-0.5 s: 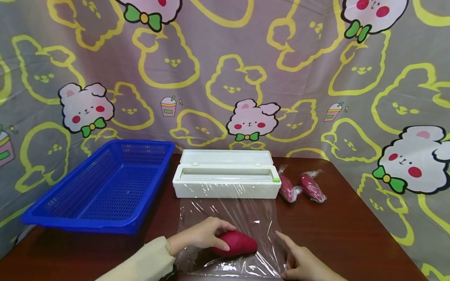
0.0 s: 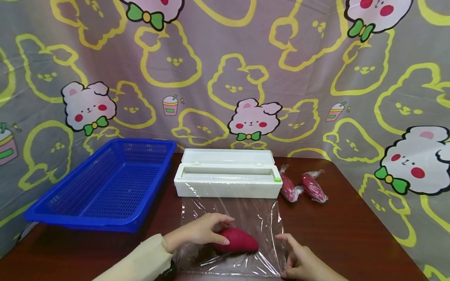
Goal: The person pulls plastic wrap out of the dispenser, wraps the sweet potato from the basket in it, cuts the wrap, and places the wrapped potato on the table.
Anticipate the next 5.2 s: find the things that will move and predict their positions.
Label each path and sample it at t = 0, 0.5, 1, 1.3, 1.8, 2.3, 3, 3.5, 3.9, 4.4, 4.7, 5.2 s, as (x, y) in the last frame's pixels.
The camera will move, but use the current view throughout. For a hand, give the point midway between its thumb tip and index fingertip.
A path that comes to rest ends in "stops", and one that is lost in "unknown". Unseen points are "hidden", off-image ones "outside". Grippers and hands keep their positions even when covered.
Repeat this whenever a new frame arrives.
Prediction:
red sweet potato: (236, 240) (235, 231) (235, 231) (235, 231) (235, 231) (235, 237) (236, 227) (235, 224) (234, 223) (233, 222) (234, 221) (236, 213)
clear plastic wrap sheet: (231, 233) (232, 232) (232, 228) (233, 226) (233, 222) (234, 220) (234, 218) (234, 216) (233, 215) (232, 214) (233, 213) (233, 206)
left hand: (231, 233) (189, 274) (184, 273) (188, 264) (188, 253) (187, 239) (193, 225) (197, 218) (201, 228) (201, 230) (201, 228) (202, 218)
right hand: (278, 257) (282, 270) (284, 255) (284, 251) (285, 251) (287, 242) (276, 223) (272, 220) (267, 221) (262, 226) (261, 225) (265, 213)

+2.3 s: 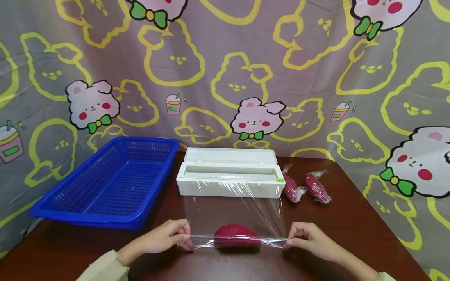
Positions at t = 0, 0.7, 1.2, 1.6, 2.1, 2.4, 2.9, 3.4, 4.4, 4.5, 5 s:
red sweet potato: (237, 237) (237, 227) (237, 223) (236, 223) (235, 222) (236, 220) (238, 213) (237, 203) (234, 195) (233, 194) (234, 189)
clear plastic wrap sheet: (236, 220) (236, 217) (235, 215) (235, 213) (234, 212) (235, 211) (236, 205) (236, 200) (235, 193) (234, 192) (235, 188)
left hand: (189, 238) (195, 224) (199, 217) (203, 227) (203, 229) (203, 227) (204, 217) (204, 202) (210, 199) (210, 198) (210, 191)
right hand: (289, 243) (278, 224) (274, 220) (269, 222) (264, 226) (263, 225) (267, 214) (263, 199) (261, 190) (260, 190) (251, 189)

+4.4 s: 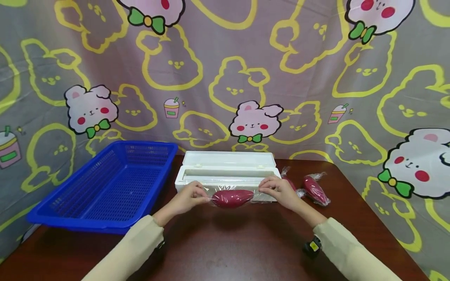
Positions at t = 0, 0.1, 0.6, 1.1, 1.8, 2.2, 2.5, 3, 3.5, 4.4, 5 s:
red sweet potato: (232, 198) (232, 197) (232, 191) (233, 198) (232, 206) (233, 205) (235, 206) (245, 208) stops
clear plastic wrap sheet: (233, 196) (232, 195) (232, 191) (232, 196) (232, 202) (233, 202) (235, 203) (244, 205) stops
left hand: (209, 202) (209, 201) (209, 194) (213, 195) (214, 206) (215, 210) (225, 200) (263, 187) (279, 182) stops
right hand: (259, 193) (259, 193) (250, 192) (248, 199) (249, 206) (250, 207) (268, 186) (276, 183) stops

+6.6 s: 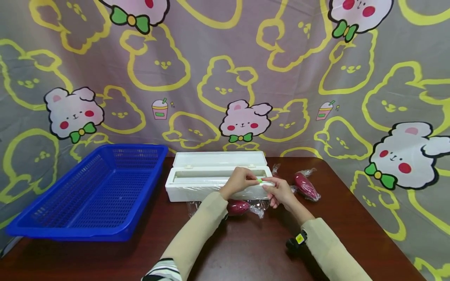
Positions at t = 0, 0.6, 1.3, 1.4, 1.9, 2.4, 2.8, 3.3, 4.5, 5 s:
clear plastic wrap sheet: (238, 205) (238, 205) (238, 205) (238, 205) (238, 205) (238, 205) (238, 205) (238, 205) (238, 205) (233, 214)
green slide cutter: (259, 180) (259, 180) (256, 182) (255, 182) (215, 179) (197, 180) (195, 180) (182, 181) (177, 179) (174, 181)
left hand: (259, 183) (260, 182) (258, 183) (254, 183) (215, 180) (197, 181) (194, 181) (183, 180) (189, 176) (218, 189)
right hand: (262, 184) (259, 183) (259, 184) (261, 184) (262, 183) (262, 184) (261, 183) (263, 182) (270, 179) (262, 192)

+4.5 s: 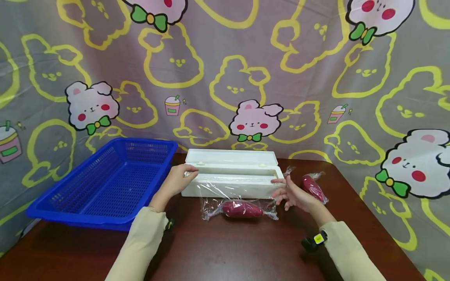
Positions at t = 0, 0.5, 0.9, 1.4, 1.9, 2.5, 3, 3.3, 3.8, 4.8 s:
red sweet potato: (242, 210) (242, 210) (244, 215) (242, 215) (244, 215) (247, 217) (249, 226) (250, 233) (249, 226) (251, 214)
clear plastic wrap sheet: (240, 205) (242, 210) (246, 215) (244, 230) (244, 225) (247, 220) (248, 227) (248, 234) (248, 227) (250, 215)
left hand: (198, 172) (226, 186) (227, 216) (233, 222) (238, 221) (234, 218) (233, 224) (233, 235) (233, 227) (232, 214)
right hand: (278, 179) (270, 192) (269, 213) (264, 216) (253, 222) (256, 221) (260, 230) (264, 238) (262, 230) (266, 224)

